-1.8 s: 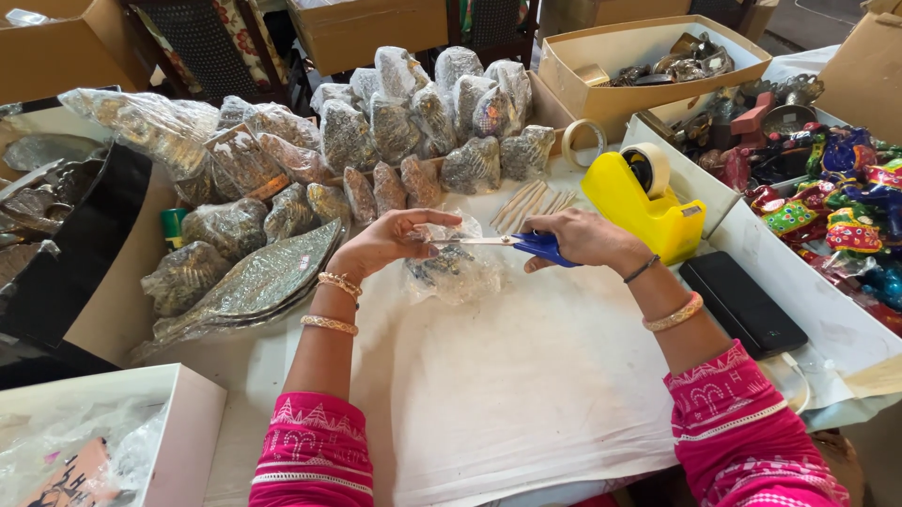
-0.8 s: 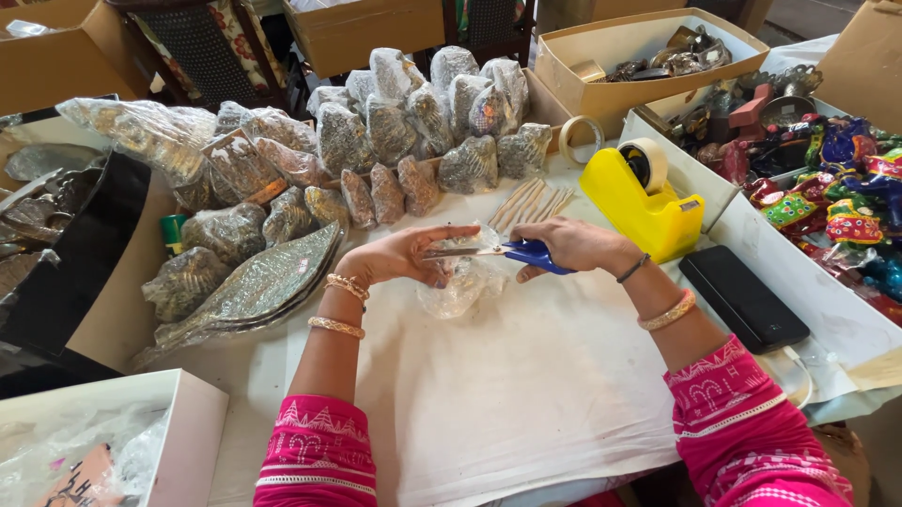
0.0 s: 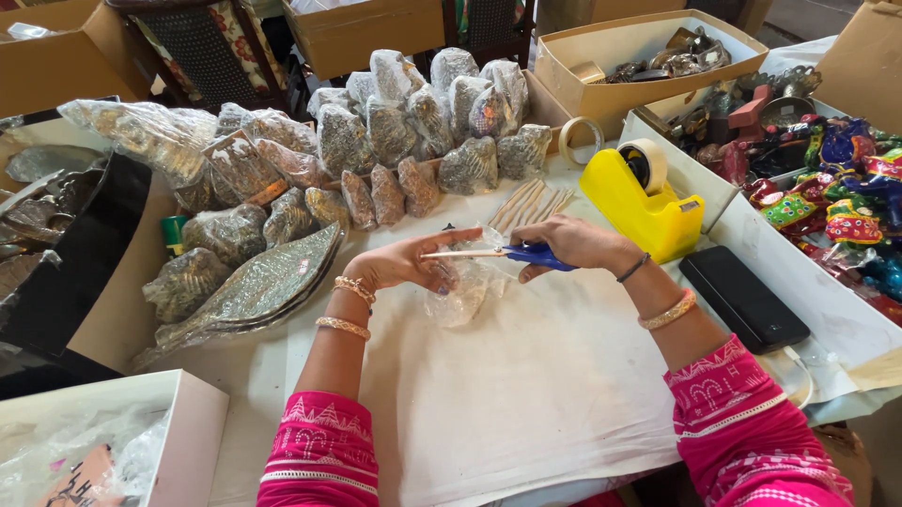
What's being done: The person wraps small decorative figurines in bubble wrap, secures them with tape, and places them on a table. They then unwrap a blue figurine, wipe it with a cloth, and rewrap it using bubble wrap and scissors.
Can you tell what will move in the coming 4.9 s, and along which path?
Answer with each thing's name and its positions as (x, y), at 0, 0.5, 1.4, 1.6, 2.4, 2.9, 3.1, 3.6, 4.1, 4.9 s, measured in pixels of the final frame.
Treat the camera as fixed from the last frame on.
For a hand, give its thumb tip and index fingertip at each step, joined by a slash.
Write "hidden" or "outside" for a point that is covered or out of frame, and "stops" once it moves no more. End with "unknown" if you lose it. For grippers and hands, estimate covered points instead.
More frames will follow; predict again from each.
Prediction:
blue-handled scissors: (507, 252) (544, 233) (579, 257) (579, 257) (536, 253) (544, 259) (539, 259) (588, 249) (638, 309) (614, 290)
clear bubble wrap piece: (458, 293) (453, 296) (477, 308) (490, 294) (489, 326) (489, 325) (487, 330) (500, 331) (508, 327) (507, 329)
left hand: (445, 295)/(480, 231) (404, 224)/(415, 205) (471, 271)/(475, 251) (455, 278)/(454, 265) (493, 300)/(500, 293) (487, 284)/(488, 278) (492, 292)/(497, 281) (490, 298)/(524, 285) (495, 297)/(523, 277) (495, 298)/(524, 276)
right hand: (520, 282)/(517, 249) (549, 261)/(565, 236) (493, 276)/(492, 262) (495, 243)/(499, 245) (507, 245)/(520, 252) (557, 274)/(567, 249) (561, 284)/(554, 249) (605, 278)/(606, 257) (650, 348)/(671, 323) (625, 330)/(649, 303)

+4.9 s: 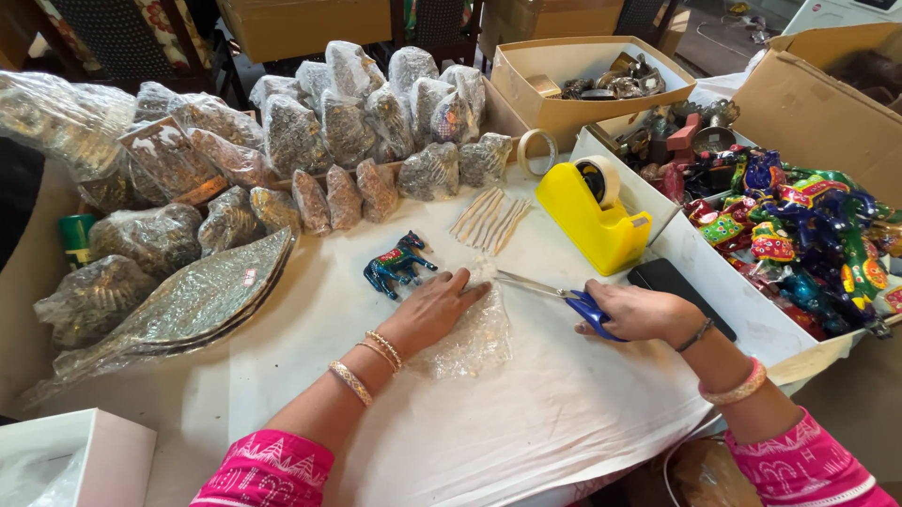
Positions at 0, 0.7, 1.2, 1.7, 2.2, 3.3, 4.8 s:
blue-handled scissors: (569, 296) (563, 285) (560, 289) (558, 287) stops
left hand: (457, 304)/(486, 282) (460, 304)/(486, 284) (456, 304)/(486, 282) (459, 304)/(487, 283) (459, 304)/(488, 283) (456, 304)/(490, 282) (457, 295)/(465, 271)
right hand: (578, 333)/(598, 307) (575, 318)/(582, 283) (572, 334)/(589, 298) (568, 322)/(581, 292) (564, 330)/(585, 296) (566, 317)/(590, 301) (565, 321)/(577, 291)

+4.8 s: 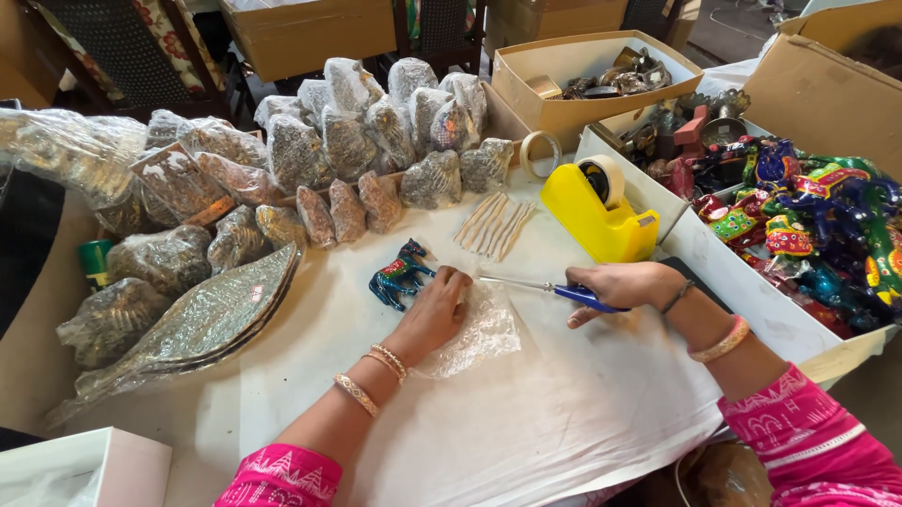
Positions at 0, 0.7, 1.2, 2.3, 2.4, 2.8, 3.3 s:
blue-handled scissors: (557, 289) (559, 284) (554, 284) (574, 261) (576, 250) (569, 273) (608, 282)
clear bubble wrap piece: (479, 331) (473, 325) (459, 319) (482, 334) stops
left hand: (461, 306)/(468, 281) (462, 309)/(475, 267) (459, 313)/(474, 267) (463, 308)/(461, 250) stops
right hand: (571, 328)/(584, 296) (573, 325)/(590, 288) (566, 325)/(581, 291) (584, 261)/(593, 268) (580, 263)/(601, 251) (569, 291)/(563, 267) (483, 244)/(485, 241)

